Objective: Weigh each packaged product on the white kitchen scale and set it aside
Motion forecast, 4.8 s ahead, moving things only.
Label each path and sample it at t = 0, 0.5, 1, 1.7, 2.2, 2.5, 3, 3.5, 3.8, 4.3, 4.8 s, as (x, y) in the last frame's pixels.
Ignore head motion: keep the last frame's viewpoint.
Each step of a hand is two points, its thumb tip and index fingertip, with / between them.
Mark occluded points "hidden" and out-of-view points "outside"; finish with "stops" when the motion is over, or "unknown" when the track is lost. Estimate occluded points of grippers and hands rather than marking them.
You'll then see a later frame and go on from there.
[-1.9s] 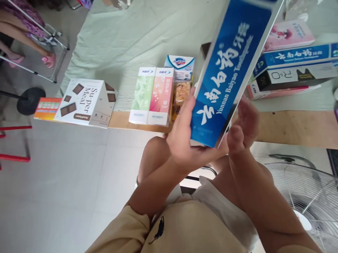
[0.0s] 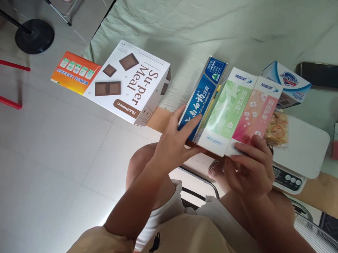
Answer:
blue Yunnan Baiyao toothpaste box: (203, 98) (203, 96) (204, 94) (198, 129) stops
left hand: (204, 148)/(199, 116) (202, 141)/(202, 121) (206, 138)/(201, 119) (236, 163)/(232, 134) outside outside outside (302, 178)/outside outside outside unknown
right hand: (224, 156)/(228, 161) (221, 152)/(227, 158) (224, 148)/(228, 150) (306, 190)/(314, 199) outside unknown

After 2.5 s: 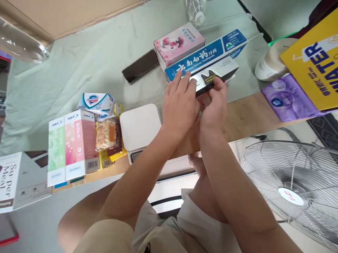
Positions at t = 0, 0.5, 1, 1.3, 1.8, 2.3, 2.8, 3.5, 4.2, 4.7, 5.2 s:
silver and black R&O toothpaste box: (211, 77) (227, 80) (127, 132) (106, 145) (108, 141) outside (25, 177) (57, 159) (47, 162) stops
blue Yunnan Baiyao toothpaste box: (206, 56) (206, 56) (206, 56) (206, 56) (206, 56) (206, 56) (206, 56) (206, 56) (206, 56) (203, 60) (185, 97)
left hand: (199, 97)/(203, 83) (200, 123)/(206, 106) (139, 162)/(128, 141) (123, 171)/(115, 153) (132, 185)/(132, 149) outside (35, 183)/(29, 170) (62, 168)/(60, 155) (38, 243)/(34, 218) (186, 88)/(171, 67) (161, 137)/(144, 119)

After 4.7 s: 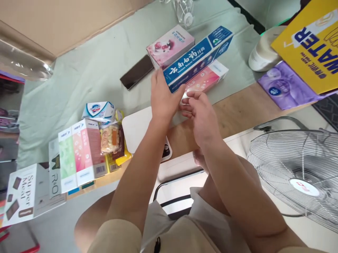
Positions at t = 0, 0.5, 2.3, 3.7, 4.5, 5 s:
blue Yunnan Baiyao toothpaste box: (196, 58) (179, 101) (25, 165) (34, 190) (76, 164) (19, 202)
left hand: (182, 88)/(166, 69) (161, 137)/(144, 121) (70, 214)/(42, 188) (60, 230)/outside unknown
right hand: (188, 97)/(188, 96) (192, 112)/(195, 97) unknown

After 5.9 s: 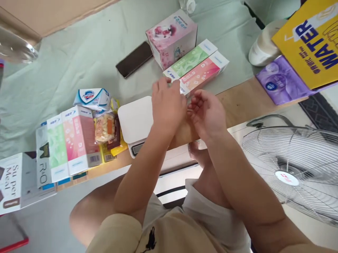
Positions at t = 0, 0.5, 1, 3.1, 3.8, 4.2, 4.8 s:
pink floral toothpaste box: (202, 73) (208, 78) (141, 103) hidden (30, 160) (23, 159) (23, 159)
left hand: (182, 99)/(184, 92) (200, 105)/(196, 99) (149, 142)/(137, 135) unknown
right hand: (199, 88)/(196, 96) (218, 95)/(221, 94) (142, 131)/(136, 106) (79, 188)/(47, 184) (80, 185)/(55, 183) (77, 189)/(54, 189) (189, 104)/(181, 103)

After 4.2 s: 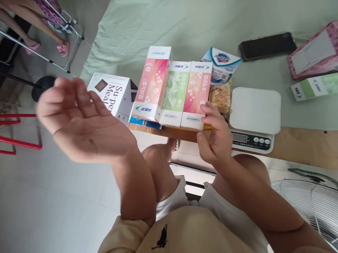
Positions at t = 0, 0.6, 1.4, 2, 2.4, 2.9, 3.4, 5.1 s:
green floral toothpaste box: (316, 86) (316, 86) (334, 96) (261, 96) (266, 96) (281, 97) (274, 102) (174, 90)
left hand: (68, 119)/(76, 95) (313, 128)/(331, 126) (333, 118)/(335, 102) (267, 131)/(268, 123) (270, 133)/(266, 121) (271, 137)/(269, 131) (258, 144)/(255, 149) unknown
right hand: (200, 135)/(199, 124) outside/(329, 112) outside (272, 118)/(268, 102) (286, 124)/(281, 113) (318, 129)/(310, 118) (252, 132)/(278, 116) (173, 131)/(172, 118)

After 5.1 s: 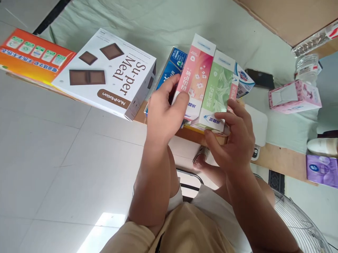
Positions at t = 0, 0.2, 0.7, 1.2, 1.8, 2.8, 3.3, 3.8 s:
green floral toothpaste box: (218, 90) (218, 89) (221, 78) stops
pink illustrated glass cup box: (295, 96) (295, 96) (295, 96) (295, 96) (295, 96) (281, 97) (320, 106) (286, 121)
right hand: (206, 131)/(213, 118) (206, 129)/(212, 114) (221, 134)/(235, 115) (319, 134)/(301, 135) (313, 128)/(302, 143) (295, 128)/(295, 128) (300, 129)/(300, 116) (278, 139)/(270, 124)

